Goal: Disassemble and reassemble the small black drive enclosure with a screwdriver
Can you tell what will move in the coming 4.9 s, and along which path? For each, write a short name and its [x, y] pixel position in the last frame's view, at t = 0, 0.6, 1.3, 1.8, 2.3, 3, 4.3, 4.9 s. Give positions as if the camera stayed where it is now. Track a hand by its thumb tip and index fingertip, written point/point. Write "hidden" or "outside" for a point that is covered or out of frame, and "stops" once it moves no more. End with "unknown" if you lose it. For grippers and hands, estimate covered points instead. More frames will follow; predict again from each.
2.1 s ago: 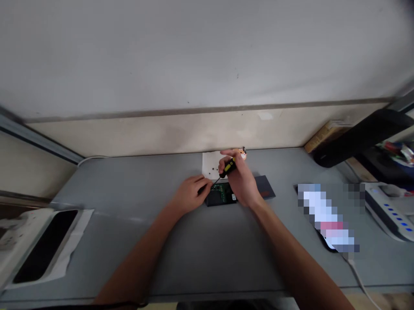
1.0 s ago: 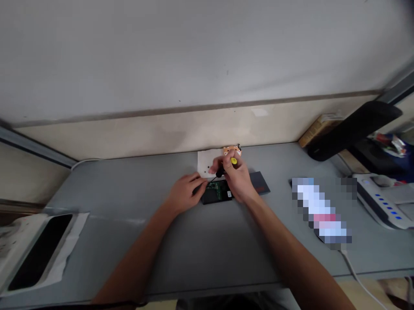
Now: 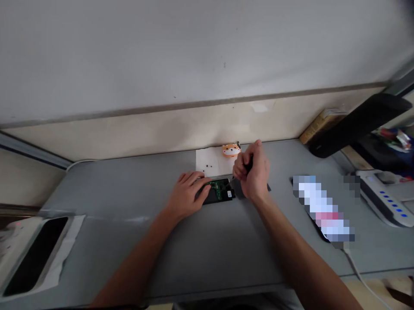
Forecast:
black and yellow screwdriver: [246, 169] [240, 169] [245, 170] [248, 170] [245, 171] [244, 169] [239, 172] [232, 168]
left hand: [207, 184]/[211, 181] [222, 198]/[224, 182] [219, 192]/[220, 191] [220, 191]/[219, 192] [223, 195]/[219, 186] [223, 197]/[223, 181] [224, 197]/[222, 183] [223, 197]/[223, 189]
right hand: [259, 136]/[250, 163] [248, 140]/[243, 166] [260, 136]/[250, 165] [263, 135]/[254, 164] [258, 137]/[250, 165] [255, 138]/[248, 165] [248, 141]/[244, 167] [243, 145]/[225, 159]

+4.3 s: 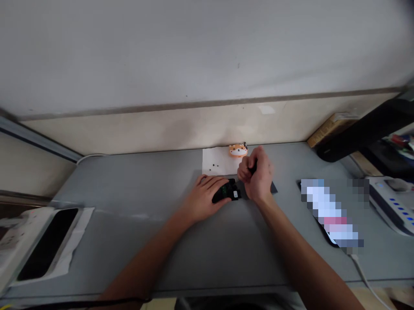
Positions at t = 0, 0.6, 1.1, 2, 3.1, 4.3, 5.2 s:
black and yellow screwdriver: [250, 171] [243, 167] [250, 164] [257, 164] [251, 163] [252, 161] [254, 167]
right hand: [260, 141]/[254, 167] [256, 145]/[235, 158] [260, 146]/[247, 158] [247, 152]/[256, 162] [262, 144]/[248, 159] [262, 143]/[243, 151] [260, 147]/[251, 160]

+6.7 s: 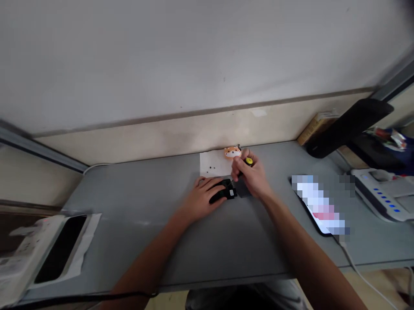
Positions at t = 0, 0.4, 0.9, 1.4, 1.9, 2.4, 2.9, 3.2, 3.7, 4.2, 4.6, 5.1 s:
black and yellow screwdriver: [243, 168] [235, 170] [236, 167] [240, 165] [241, 164] [244, 167] [242, 162] [263, 152] [260, 181] [242, 185] [229, 182] [252, 160]
black enclosure cover with red logo: [252, 185] [252, 185] [252, 185] [252, 185] [252, 185] [252, 185] [252, 185] [252, 185] [257, 187] [239, 191] [225, 191] [228, 188]
left hand: [225, 196]/[226, 190] [225, 196]/[225, 189] [225, 195]/[226, 189] [224, 195]/[226, 189] [224, 196]/[226, 190] [225, 195]/[226, 189] [225, 195]/[226, 189] [224, 198]/[226, 189] [210, 203]/[218, 184] [219, 206]/[223, 179] [221, 204]/[223, 175] [222, 203]/[222, 184]
right hand: [236, 156]/[243, 163] [241, 156]/[238, 161] [243, 151]/[239, 157] [249, 146]/[237, 154] [251, 145]/[237, 155] [247, 149]/[240, 158] [236, 154]/[238, 159] [251, 156]/[248, 152] [258, 196]/[248, 180] [242, 203]/[232, 186] [225, 188]/[221, 180] [264, 148]/[252, 158]

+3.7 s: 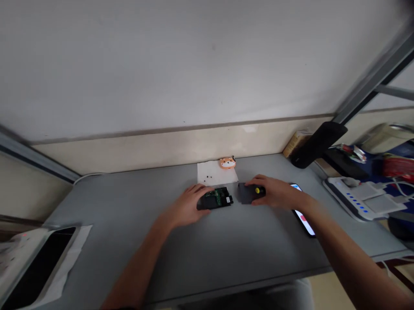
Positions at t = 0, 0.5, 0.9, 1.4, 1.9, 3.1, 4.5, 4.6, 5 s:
black and yellow screwdriver: [253, 188] [238, 192] [226, 188] [245, 168] [235, 173] [238, 180] [231, 173] stops
black enclosure base with circuit board: [215, 198] [218, 200] [220, 201] [225, 200] [225, 199] [224, 194] stops
black enclosure cover with red logo: [251, 193] [235, 197] [223, 196] [225, 196] [225, 195] [223, 187] stops
tiny black screw: [211, 177] [211, 177] [211, 177] [211, 177] [211, 176] [212, 196] hidden hidden hidden
left hand: [208, 210]/[215, 192] [216, 214]/[219, 188] [218, 212]/[219, 184] [219, 211]/[219, 193] [220, 209]/[219, 192] [209, 192]/[215, 189] [214, 196]/[214, 199] [213, 197]/[214, 199] [210, 196]/[213, 198]
right hand: [252, 202]/[242, 188] [238, 209]/[228, 194] [223, 193]/[219, 187] [255, 157]/[246, 167] [240, 164]/[235, 172] [242, 164]/[238, 177] [236, 167]/[231, 173] stops

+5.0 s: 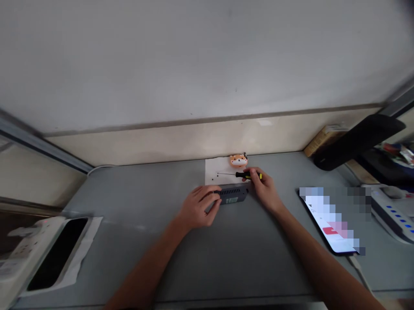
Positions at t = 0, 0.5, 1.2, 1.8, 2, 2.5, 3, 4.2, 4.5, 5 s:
black and yellow screwdriver: [243, 175] [255, 175] [264, 180] [267, 175] [248, 174] [248, 173] [256, 173] [254, 178] [250, 180] [250, 180]
black enclosure cover with red logo: [230, 189] [222, 190] [225, 190] [225, 190] [225, 189] [226, 189] [230, 190] [231, 199] stops
tiny black screw: [217, 173] [224, 178] [236, 194] hidden hidden hidden hidden hidden hidden hidden
tiny black screw: [216, 176] [216, 176] [216, 176] [216, 176] [216, 176] [221, 172] [226, 178] [219, 189] stops
left hand: [218, 199]/[220, 202] [208, 196]/[210, 203] [228, 196]/[232, 195] [231, 196]/[235, 197] [227, 198]/[235, 197] [216, 198]/[219, 191] [220, 195]/[221, 192] [215, 188]/[219, 195] [209, 190]/[216, 192] [209, 194]/[219, 195]
right hand: [249, 168]/[243, 173] [266, 161]/[256, 171] [272, 165]/[267, 175] [275, 162]/[268, 172] [255, 165]/[249, 172] [256, 164]/[248, 171] [267, 158]/[257, 170] [262, 166]/[257, 175] [256, 170]/[252, 177] [257, 169]/[253, 177]

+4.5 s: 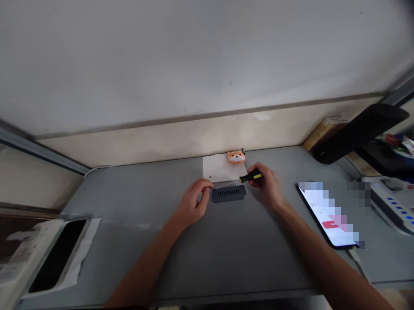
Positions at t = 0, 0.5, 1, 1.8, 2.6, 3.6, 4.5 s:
black and yellow screwdriver: [247, 177] [247, 177] [236, 174] [262, 174] [261, 176] [268, 173] [264, 199]
black enclosure base with circuit board: [228, 192] [228, 192] [227, 192] [218, 192] [218, 192] [216, 191] [228, 199]
black enclosure cover with red logo: [229, 197] [229, 196] [227, 197] [219, 197] [218, 197] [217, 196] [229, 195]
tiny black screw: [210, 177] [210, 177] [210, 177] [229, 183] hidden hidden hidden
left hand: [206, 188]/[214, 190] [206, 192]/[217, 192] [206, 194]/[217, 194] [213, 194]/[219, 188] [221, 194]/[226, 189] [206, 196]/[212, 189] [218, 191]/[218, 190]
right hand: [253, 166]/[249, 174] [254, 165]/[251, 174] [241, 168]/[236, 174] [270, 162]/[266, 170] [268, 164]/[266, 172] [278, 154]/[270, 168] [256, 186]/[264, 205]

